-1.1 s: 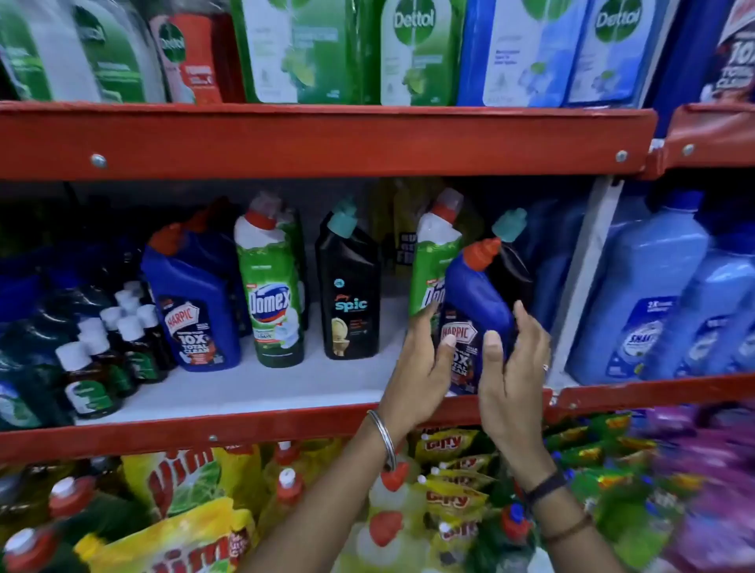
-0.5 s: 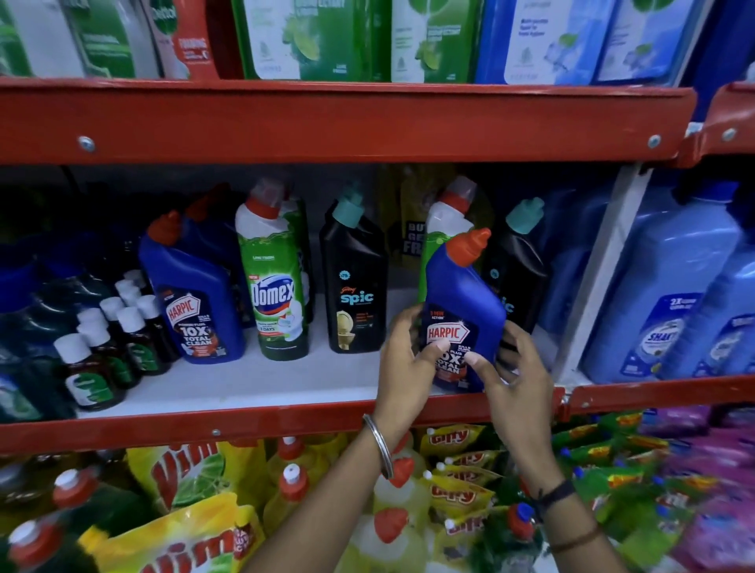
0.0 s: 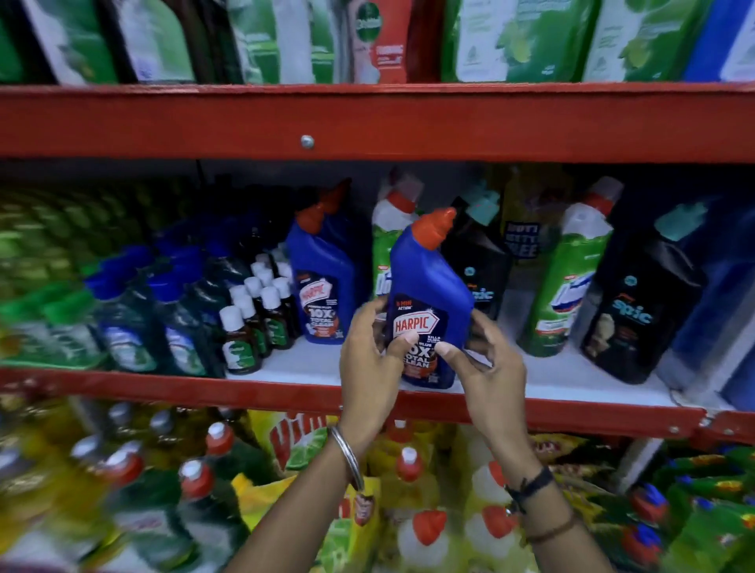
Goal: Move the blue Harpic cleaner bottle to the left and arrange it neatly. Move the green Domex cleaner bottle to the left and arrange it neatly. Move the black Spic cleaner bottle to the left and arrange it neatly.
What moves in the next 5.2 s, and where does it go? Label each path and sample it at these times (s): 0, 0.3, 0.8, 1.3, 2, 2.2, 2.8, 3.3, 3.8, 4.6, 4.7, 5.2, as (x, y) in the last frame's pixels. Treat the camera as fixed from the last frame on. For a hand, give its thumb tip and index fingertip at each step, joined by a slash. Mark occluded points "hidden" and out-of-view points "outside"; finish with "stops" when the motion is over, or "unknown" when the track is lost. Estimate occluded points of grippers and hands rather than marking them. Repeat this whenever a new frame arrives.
blue Harpic cleaner bottle: (427, 305) (343, 299) (311, 301) stops
green Domex cleaner bottle: (569, 274) (569, 274) (569, 274) (569, 274) (573, 274) (574, 278) (503, 286) (402, 289) (399, 288) stops
black Spic cleaner bottle: (645, 301) (645, 301) (645, 301) (645, 301) (645, 301) (645, 301) (645, 301) (645, 301) (645, 301) (645, 301) (642, 296) (611, 292)
left hand: (412, 331)/(398, 296) (331, 326)/(313, 292) (301, 330)/(280, 296) (371, 336)/(350, 294) (545, 322)/(542, 292) (549, 317)/(549, 297) (479, 328)/(470, 302) (384, 330)/(372, 298) (394, 335)/(372, 295) (607, 318)/(590, 287) (608, 318)/(598, 290) (585, 322)/(577, 297)
right hand: (440, 343)/(459, 307) (354, 333)/(372, 299) (329, 335)/(346, 299) (422, 333)/(421, 320) (569, 324)/(580, 286) (573, 325)/(584, 297) (499, 333)/(521, 306) (406, 334)/(423, 306) (418, 327)/(430, 304) (642, 336)/(715, 316) (644, 331)/(705, 317) (627, 326)/(650, 303)

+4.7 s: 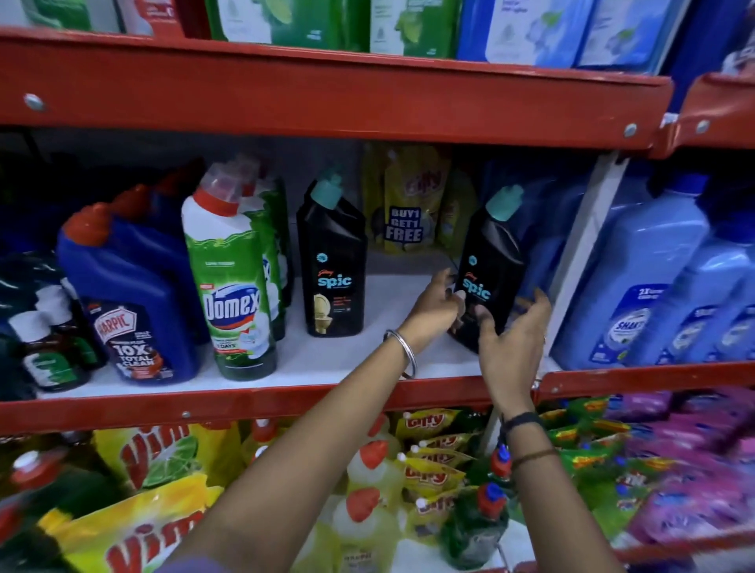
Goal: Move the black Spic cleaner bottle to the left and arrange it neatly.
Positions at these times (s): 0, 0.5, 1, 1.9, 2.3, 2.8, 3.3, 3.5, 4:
black Spic cleaner bottle: (487, 274) (456, 271) (337, 281) (333, 283) stops
left hand: (458, 296)/(452, 270) (430, 301)/(424, 278) (318, 318)/(303, 286) (313, 312)/(289, 272) (277, 326)/(265, 288) (182, 320)/(192, 289) (180, 321)/(192, 290) (96, 353)/(132, 310) (10, 326)/(65, 286)
right hand: (482, 306)/(529, 290) (462, 303)/(483, 280) (352, 314)/(365, 283) (365, 307)/(354, 291) (377, 319)/(376, 300) (248, 327)/(258, 298) (251, 324)/(239, 307) (194, 372)/(214, 333) (129, 325)/(190, 300)

